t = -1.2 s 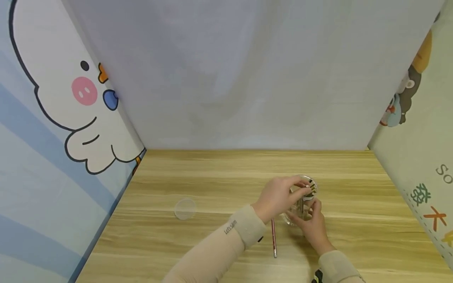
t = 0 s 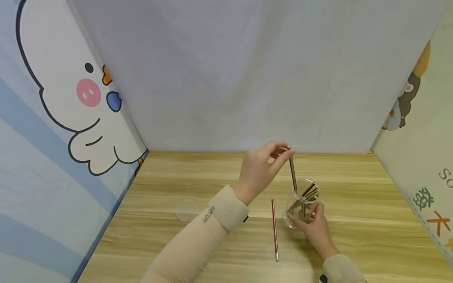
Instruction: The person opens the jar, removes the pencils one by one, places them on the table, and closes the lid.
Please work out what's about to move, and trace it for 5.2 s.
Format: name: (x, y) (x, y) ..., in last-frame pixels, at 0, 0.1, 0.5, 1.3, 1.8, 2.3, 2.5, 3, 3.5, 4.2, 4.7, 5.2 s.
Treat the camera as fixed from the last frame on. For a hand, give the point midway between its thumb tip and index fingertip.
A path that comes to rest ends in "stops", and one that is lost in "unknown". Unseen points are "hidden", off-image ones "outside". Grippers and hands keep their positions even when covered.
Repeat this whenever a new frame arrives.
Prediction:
black and silver pencil: (294, 175) (291, 171) (280, 166) (271, 188) (268, 202) (266, 212) (267, 216) (268, 225) (267, 231) (268, 230) stops
left hand: (285, 150) (281, 148) (269, 144) (266, 158) (264, 169) (263, 178) (263, 181) (265, 188) (264, 193) (264, 196) (265, 199) (265, 200)

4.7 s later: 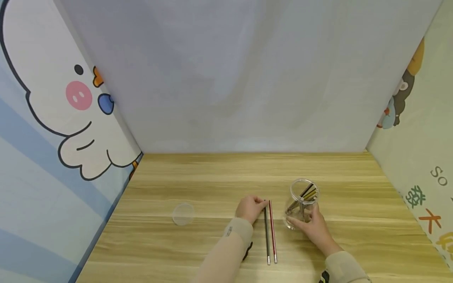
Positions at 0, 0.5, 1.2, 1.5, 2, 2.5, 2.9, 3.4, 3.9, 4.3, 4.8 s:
left hand: (262, 200) (262, 201) (262, 201) (262, 201) (259, 199) (256, 196) (259, 191) (268, 188) (280, 188) (287, 189) (293, 190)

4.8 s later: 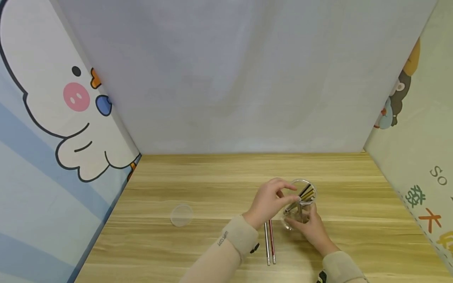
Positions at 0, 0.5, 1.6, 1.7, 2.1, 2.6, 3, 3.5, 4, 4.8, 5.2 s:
yellow pencil: hidden hidden hidden hidden (300, 200) (298, 197) (292, 186) (287, 175) (273, 175) (261, 200) (255, 210)
left hand: (292, 190) (296, 197) (296, 193) (296, 191) (295, 186) (292, 182) (278, 166) (268, 151) (257, 146) (255, 164) (252, 175)

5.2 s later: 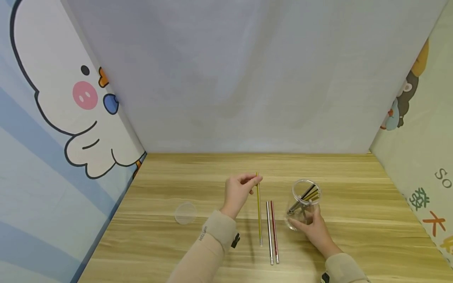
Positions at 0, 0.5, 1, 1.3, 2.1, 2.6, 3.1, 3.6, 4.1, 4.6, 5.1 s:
yellow pencil: (259, 210) (261, 222) (264, 232) stops
left hand: (256, 175) (258, 188) (260, 197) (260, 199) (260, 201) (260, 202) (260, 202) (259, 203) (259, 202) (257, 197) (258, 187)

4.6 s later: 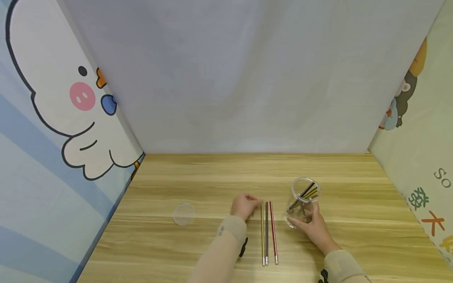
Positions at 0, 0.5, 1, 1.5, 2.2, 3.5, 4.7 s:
left hand: (256, 197) (257, 188) (268, 179) (277, 176) (293, 183) (299, 196) (299, 194)

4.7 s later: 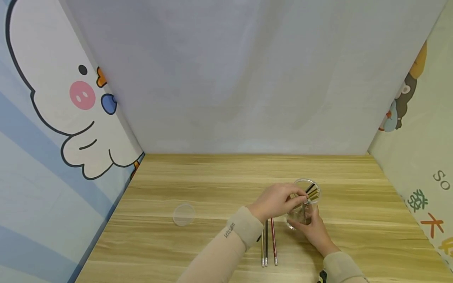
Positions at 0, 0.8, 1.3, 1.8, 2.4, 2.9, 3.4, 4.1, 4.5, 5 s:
dark purple pencil: hidden hidden hidden hidden hidden (304, 208) (306, 198) (296, 177) (277, 176) (261, 189)
left hand: (299, 195) (301, 195) (302, 193) (302, 188) (302, 189) (303, 186) (303, 177) (284, 157) (263, 153) (252, 162)

